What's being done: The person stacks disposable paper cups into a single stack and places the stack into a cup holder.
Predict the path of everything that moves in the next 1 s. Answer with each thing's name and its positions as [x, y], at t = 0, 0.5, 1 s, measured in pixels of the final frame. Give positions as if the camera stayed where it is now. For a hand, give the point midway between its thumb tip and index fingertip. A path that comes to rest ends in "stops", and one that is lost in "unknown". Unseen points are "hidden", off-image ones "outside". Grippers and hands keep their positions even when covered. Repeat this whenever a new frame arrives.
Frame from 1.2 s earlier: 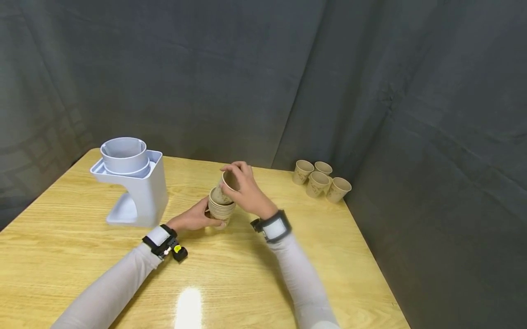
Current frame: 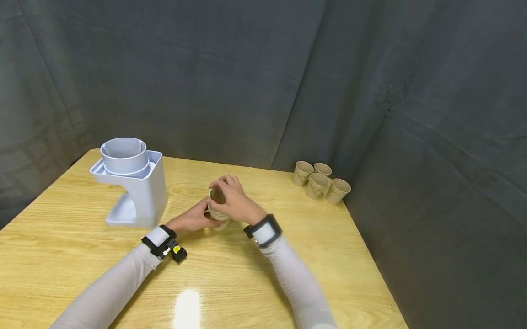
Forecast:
right hand: [209, 196] [213, 192] [273, 166]

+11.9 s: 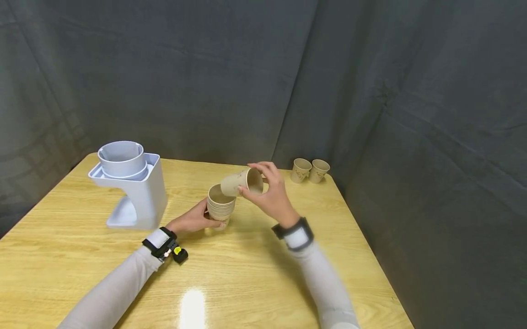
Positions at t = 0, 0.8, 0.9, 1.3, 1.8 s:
brown paper cup: hidden [229, 187] [228, 187] [224, 188] [217, 196]

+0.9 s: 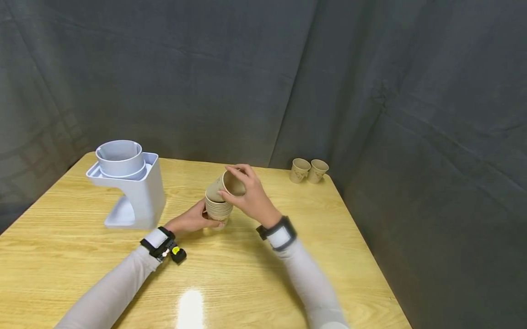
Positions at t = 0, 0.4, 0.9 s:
brown paper cup: [227, 186] [223, 188] [216, 196]
right hand: [223, 180] [215, 182] [208, 190]

